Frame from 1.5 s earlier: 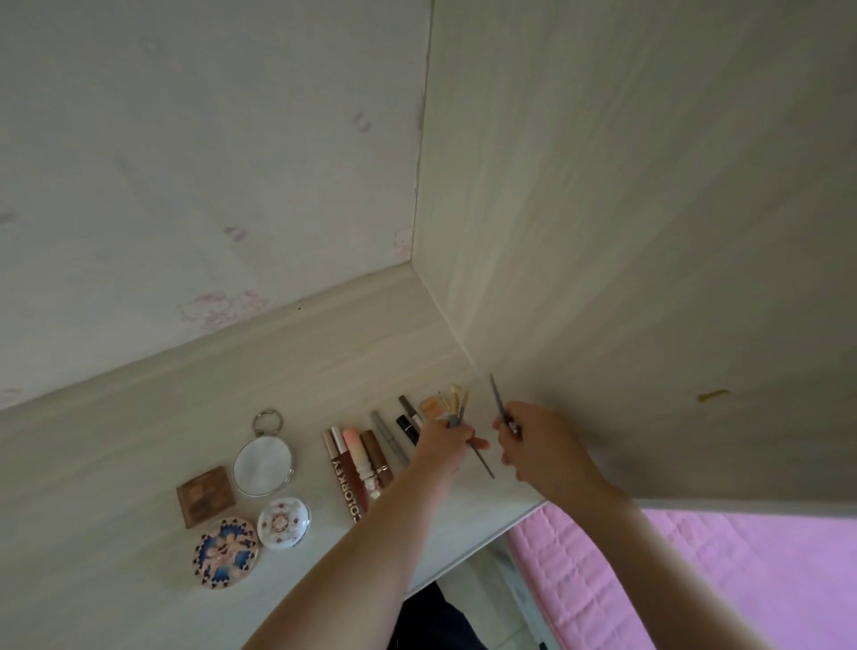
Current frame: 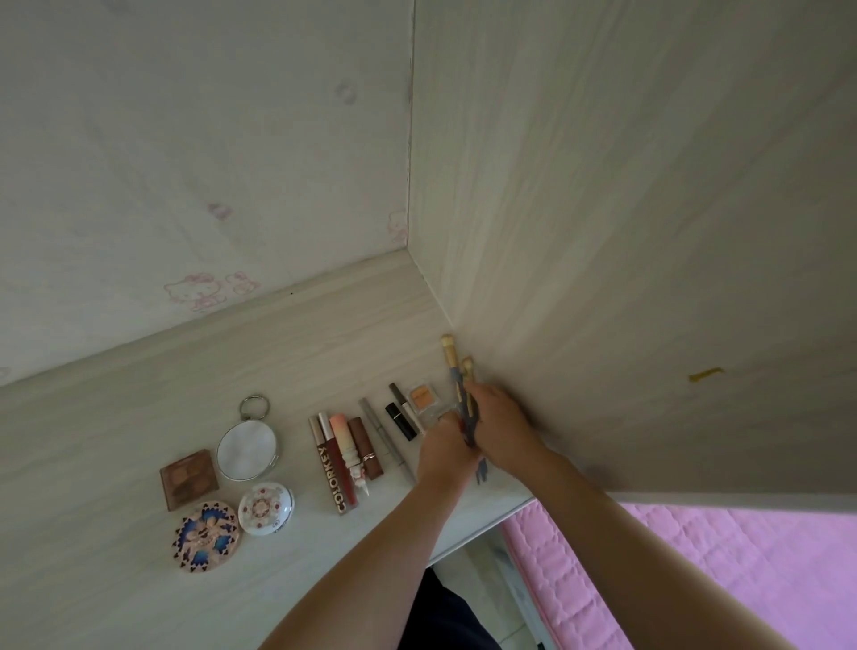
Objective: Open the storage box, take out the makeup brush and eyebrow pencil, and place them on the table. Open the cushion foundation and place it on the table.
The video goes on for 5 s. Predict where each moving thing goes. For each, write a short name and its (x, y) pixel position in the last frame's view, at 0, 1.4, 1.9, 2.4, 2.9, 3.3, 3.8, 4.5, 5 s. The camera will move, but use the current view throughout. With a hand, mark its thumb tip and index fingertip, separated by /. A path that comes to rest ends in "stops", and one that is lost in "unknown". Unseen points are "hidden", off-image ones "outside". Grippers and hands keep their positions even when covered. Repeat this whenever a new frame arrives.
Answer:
bunch of gray-handled makeup brushes: (463, 399) (465, 399) (468, 389) (463, 384) (445, 401) stops
silver cushion compact with ring: (248, 450) (248, 450) (248, 450) (248, 450) (248, 450) (248, 450) (248, 450) (247, 443) (122, 502)
left hand: (474, 437)/(476, 435) (444, 378)/(433, 382) (447, 379)/(437, 384) (417, 386)/(417, 391) (259, 464)/(264, 447) (112, 559)/(128, 525) (169, 497)/(171, 451) (236, 468)/(240, 413) (105, 531)/(99, 467)
right hand: (468, 418)/(459, 390) (490, 432)/(494, 425) (495, 403)/(489, 401) (465, 403)/(470, 391) (350, 443)/(350, 416) (232, 507)/(229, 468) (219, 477)/(219, 441) (240, 464)/(254, 417) (103, 530)/(132, 472)

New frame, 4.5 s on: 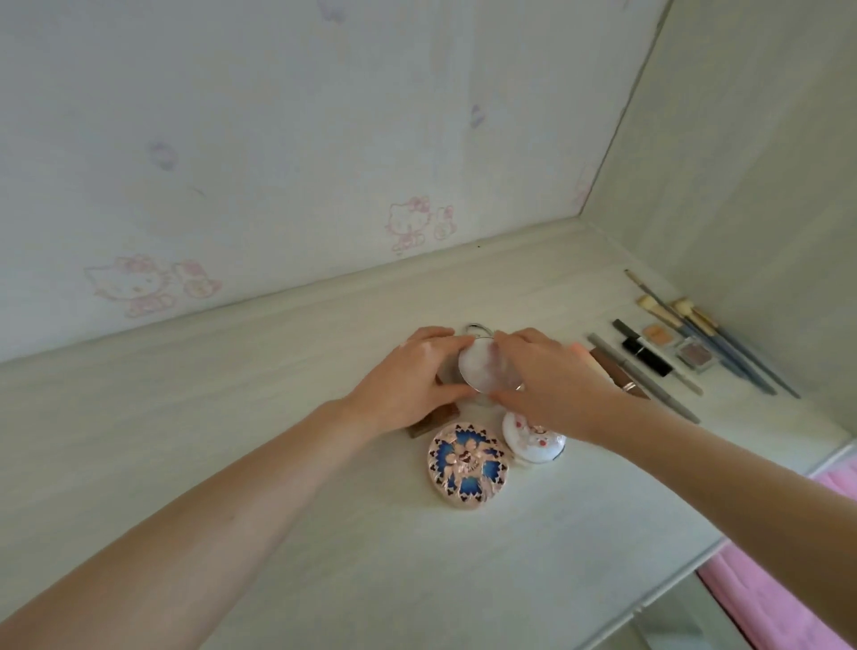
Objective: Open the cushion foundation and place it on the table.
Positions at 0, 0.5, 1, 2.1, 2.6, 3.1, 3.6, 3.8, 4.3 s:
silver cushion compact with ring: (485, 366) (441, 356) (131, 628) outside outside (30, 642) (55, 626) (62, 644) (57, 638)
left hand: (479, 391)/(474, 333) (425, 388)/(404, 321) outside/(106, 565) outside outside outside outside outside/(27, 634) outside/(12, 636)
right hand: (484, 387)/(491, 338) (429, 383)/(446, 325) outside/(159, 614) outside outside outside/(38, 649) (41, 599)/(22, 567) (52, 606)/(38, 570) (19, 617)/(29, 572)

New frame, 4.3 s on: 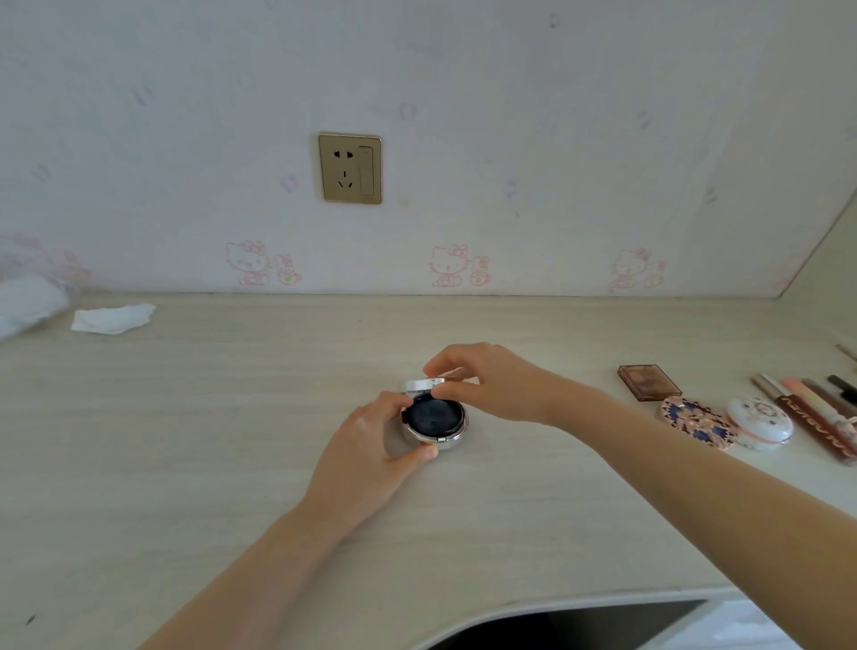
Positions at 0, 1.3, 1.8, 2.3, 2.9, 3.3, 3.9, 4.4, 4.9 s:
silver cushion compact with ring: (434, 415) (441, 413) (438, 420) (435, 419) (433, 416) (422, 390) (403, 338) (401, 332) (400, 330)
left hand: (434, 448)/(416, 403) (434, 454)/(414, 414) (430, 460)/(414, 419) (429, 455)/(409, 416) (436, 448)/(411, 401) (422, 415)/(415, 377) (401, 358)/(396, 328) (395, 353)/(391, 332) (420, 362)/(417, 337)
right hand: (433, 387)/(426, 375) (438, 362)/(422, 368) (432, 356)/(435, 381) (429, 355)/(429, 377) (444, 436)/(457, 369) (427, 409)/(440, 344) (409, 358)/(420, 304) (413, 348)/(427, 325) (481, 366)/(479, 335)

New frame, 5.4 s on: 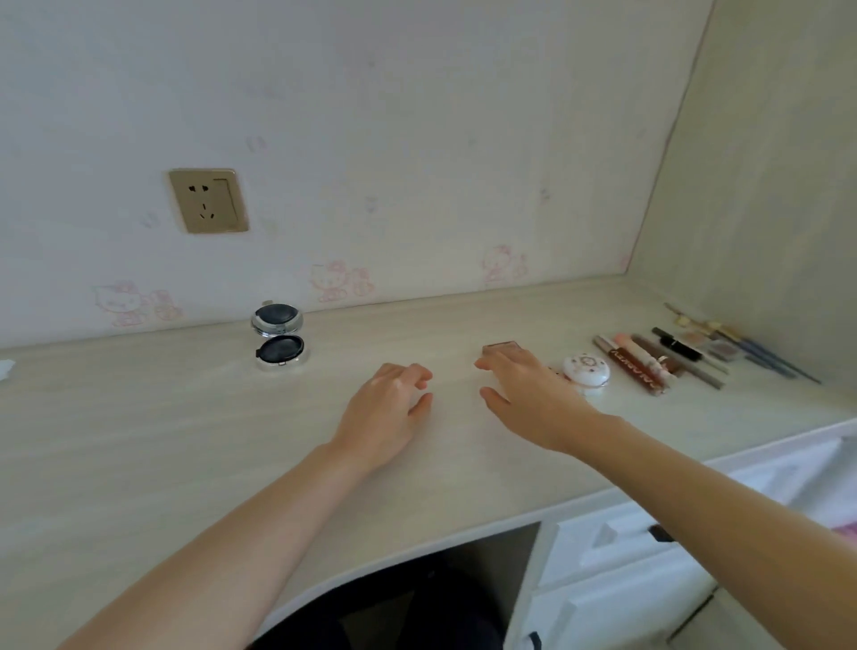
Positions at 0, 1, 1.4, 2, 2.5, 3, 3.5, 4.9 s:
ornate rose-gold and blue compact: (537, 383) (538, 381) (532, 375) (505, 355) (420, 346) (335, 364) (304, 380) (329, 406)
left hand: (427, 389)/(430, 371) (547, 401)/(522, 356) (536, 391)/(523, 350) (508, 368)/(488, 338) (414, 345)/(416, 334) (345, 380)/(326, 337) (300, 398)/(307, 356) (335, 436)/(300, 387)
right hand: (482, 382)/(476, 355) (548, 401)/(550, 358) (540, 393)/(537, 370) (513, 369)/(508, 356) (431, 344)/(425, 354) (354, 374)/(336, 367) (295, 404)/(295, 349) (325, 374)/(307, 377)

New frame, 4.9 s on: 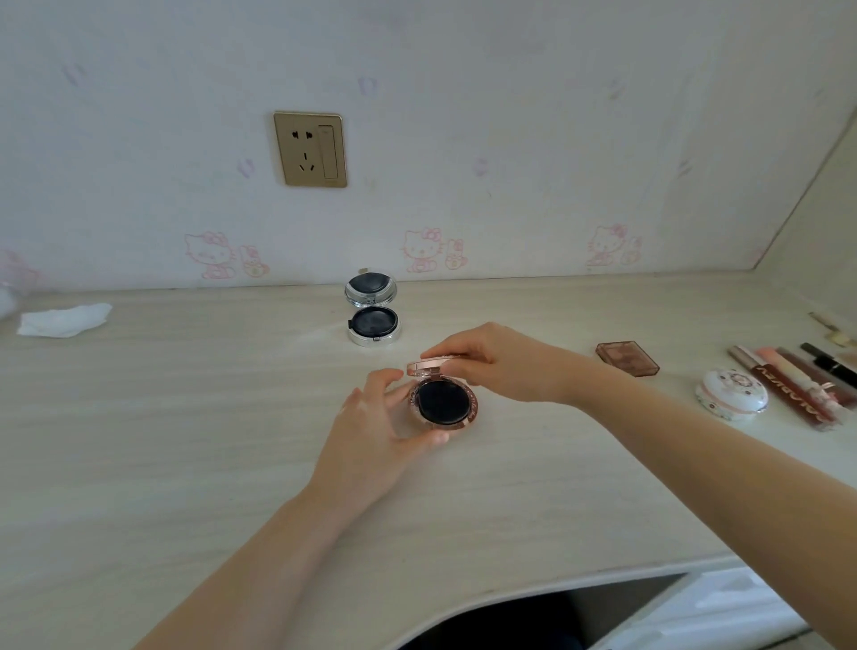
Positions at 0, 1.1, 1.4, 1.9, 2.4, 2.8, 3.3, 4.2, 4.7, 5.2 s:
ornate rose-gold and blue compact: (442, 398) (440, 396) (440, 397) (442, 398) (442, 396) (449, 362) (435, 327) stops
left hand: (449, 434)/(407, 372) (432, 423)/(423, 380) (435, 424)/(424, 387) (436, 423)/(430, 384) (438, 421)/(434, 386) (449, 382)/(442, 361) (427, 350)/(422, 347) (427, 343)/(421, 334) (493, 353)/(488, 333) (639, 387)/(635, 365)
right hand: (442, 364)/(419, 363) (434, 330)/(424, 344) (433, 327)/(422, 341) (468, 356)/(466, 337) (452, 418)/(444, 381) (466, 378)/(456, 360) (448, 341)/(442, 327) (450, 340)/(442, 321) (550, 345)/(541, 324) (711, 384)/(697, 354)

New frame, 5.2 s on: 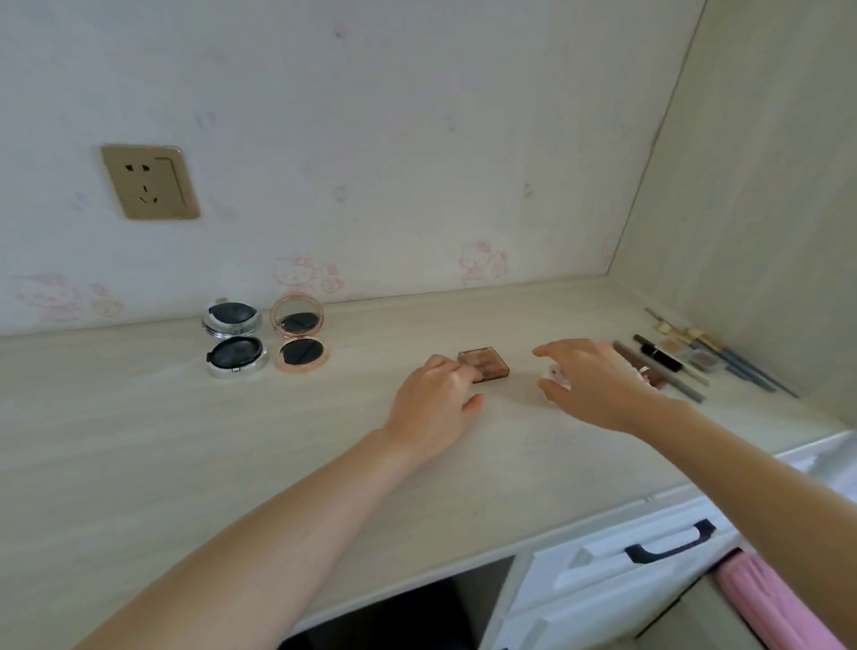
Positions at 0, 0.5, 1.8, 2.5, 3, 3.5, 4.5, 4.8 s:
white patterned round compact: (558, 378) (562, 383) (402, 365) (292, 388) (297, 393) (318, 398) (353, 392) (352, 393)
left hand: (479, 389)/(480, 369) (549, 402)/(533, 362) (406, 374)/(395, 356) (287, 393)/(304, 367) (291, 415)/(300, 375) (329, 420)/(322, 383) (351, 413)/(339, 376) (351, 413)/(340, 377)
right hand: (541, 379)/(533, 353) (561, 388)/(556, 354) (411, 340)/(405, 356) (277, 405)/(284, 361) (300, 394)/(283, 372) (320, 376)/(312, 377) (346, 347)/(339, 351) (347, 344)/(342, 346)

